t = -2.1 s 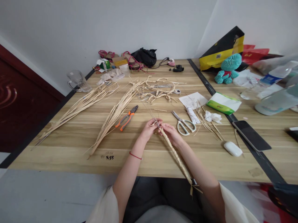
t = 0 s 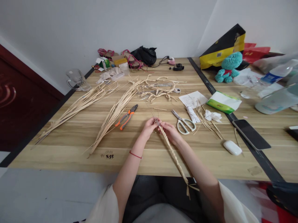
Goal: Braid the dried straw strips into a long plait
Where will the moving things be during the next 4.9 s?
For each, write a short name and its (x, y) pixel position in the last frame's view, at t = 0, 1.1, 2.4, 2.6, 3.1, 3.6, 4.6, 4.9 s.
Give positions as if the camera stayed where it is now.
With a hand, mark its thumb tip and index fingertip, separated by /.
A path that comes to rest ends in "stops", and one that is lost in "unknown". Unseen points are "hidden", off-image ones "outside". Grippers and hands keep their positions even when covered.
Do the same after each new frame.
right hand: (162, 125)/(161, 128) (161, 125)/(161, 128) (161, 125)/(161, 127) (161, 125)/(161, 127) (165, 123)/(164, 125) stops

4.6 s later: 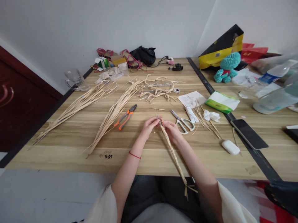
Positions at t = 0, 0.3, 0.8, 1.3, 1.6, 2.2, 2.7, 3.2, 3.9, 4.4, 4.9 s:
braided straw plait: (173, 153) (173, 153) (173, 154) (173, 154) (171, 153) (171, 148) (167, 150) stops
bundle of dried straw strips: (115, 110) (115, 110) (115, 110) (115, 110) (115, 110) (115, 110) (115, 110) (115, 110) (114, 110) (112, 107) (133, 102)
left hand: (160, 121)/(162, 117) (160, 121)/(162, 118) (161, 122)/(163, 119) (161, 122)/(163, 120) (158, 119)/(160, 116) (152, 115)/(154, 112) (154, 117)/(155, 113) (146, 118)/(148, 113) (120, 121)/(117, 119) (118, 120)/(111, 115) (130, 117)/(129, 112)
right hand: (164, 123)/(163, 125) (164, 123)/(164, 125) (163, 122)/(162, 124) (163, 121)/(161, 123) (161, 123)/(159, 124) (159, 126)/(155, 126) (158, 128)/(154, 126) (159, 126)/(157, 127) stops

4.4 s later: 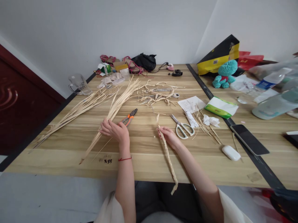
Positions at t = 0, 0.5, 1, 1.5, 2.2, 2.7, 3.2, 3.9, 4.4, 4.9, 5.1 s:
braided straw plait: (168, 155) (166, 155) (167, 154) (167, 154) (164, 154) (162, 154) stops
bundle of dried straw strips: (113, 111) (134, 106) (144, 106) (149, 116) (150, 119) (148, 119) (147, 121) (152, 123) stops
left hand: (119, 124)/(112, 119) (131, 121)/(130, 116) (142, 120)/(143, 118) (146, 123)/(146, 120) (146, 123)/(147, 124) (146, 124)/(143, 124) (150, 125)/(143, 122) (154, 127)/(156, 124) (157, 128)/(157, 127) stops
right hand: (160, 129)/(157, 130) (160, 129)/(158, 130) (162, 128)/(161, 127) (163, 126)/(162, 126) (162, 128)/(163, 125) (161, 129)/(162, 125) (161, 129)/(162, 125) (163, 127)/(160, 132) (159, 130)/(161, 124) (157, 133)/(158, 133) (157, 133)/(158, 133)

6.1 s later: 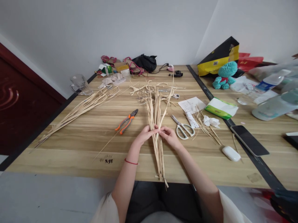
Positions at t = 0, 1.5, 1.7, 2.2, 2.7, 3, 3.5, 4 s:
bundle of dried straw strips: (155, 123) (152, 121) (152, 120) (153, 120) (149, 121) (152, 120) (151, 119) (148, 119)
single long straw strip: (167, 108) (145, 92) (156, 92) (159, 94) (181, 104) (166, 102) hidden hidden
left hand: (160, 131)/(159, 130) (155, 130)/(155, 128) (156, 131)/(155, 127) (158, 128)/(156, 127) (148, 121)/(146, 123) (153, 125)/(154, 125) (154, 127)/(154, 124) (147, 122)/(146, 126)
right hand: (159, 132)/(158, 133) (157, 137)/(156, 136) (156, 140)/(156, 138) (155, 141)/(155, 140) (162, 135)/(162, 136) (159, 134)/(160, 135) (171, 126)/(170, 126) (181, 128)/(180, 123)

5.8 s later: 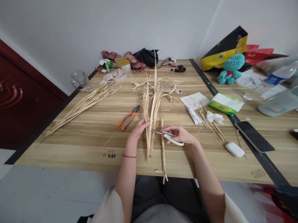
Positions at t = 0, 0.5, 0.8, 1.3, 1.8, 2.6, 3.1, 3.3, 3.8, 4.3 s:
white-handled scissors: (168, 136) (166, 136) (166, 136) (166, 136) (167, 136) (167, 136) (167, 136) (167, 136) (175, 121) (180, 123)
single long straw strip: (155, 90) (161, 89) (160, 89) (159, 90) (157, 90) (154, 91) (151, 95) hidden hidden hidden
left hand: (151, 122)/(150, 122) (154, 126)/(154, 125) (154, 126)/(154, 125) (154, 121)/(156, 126) (151, 134)/(151, 135) (151, 135)/(150, 137) (151, 134)/(150, 138) (151, 133)/(150, 136) (153, 140)/(149, 141) (153, 145)/(152, 142)
right hand: (169, 144)/(162, 133) (168, 140)/(162, 134) (168, 139)/(163, 134) (169, 139)/(163, 134) (168, 139)/(163, 135) (168, 139)/(163, 136) (168, 140)/(163, 136) (167, 139)/(162, 135) (176, 123)/(173, 118) (161, 129)/(159, 121)

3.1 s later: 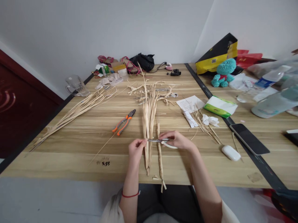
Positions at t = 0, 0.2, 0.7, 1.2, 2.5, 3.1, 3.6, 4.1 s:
bundle of dried straw strips: (149, 121) (149, 121) (147, 121) (151, 120) (158, 122) (120, 112) (100, 122) (100, 122)
white-handled scissors: (162, 142) (162, 141) (171, 125) (175, 128) stops
single long straw strip: (146, 99) hidden hidden hidden (166, 112) (169, 110) (184, 106) (191, 111)
left hand: (147, 139)/(145, 143) (147, 139)/(146, 142) (150, 146)/(145, 147) (150, 150)/(148, 148) (146, 158)/(149, 154) (117, 143)/(112, 138) (153, 133)/(153, 130) (160, 131)/(162, 130)
right hand: (164, 145)/(159, 141) (163, 144)/(158, 140) (172, 127)/(169, 122) (157, 134)/(154, 125) (161, 131)/(162, 129) (161, 131)/(160, 132) (160, 130)/(163, 133) (161, 129)/(163, 130)

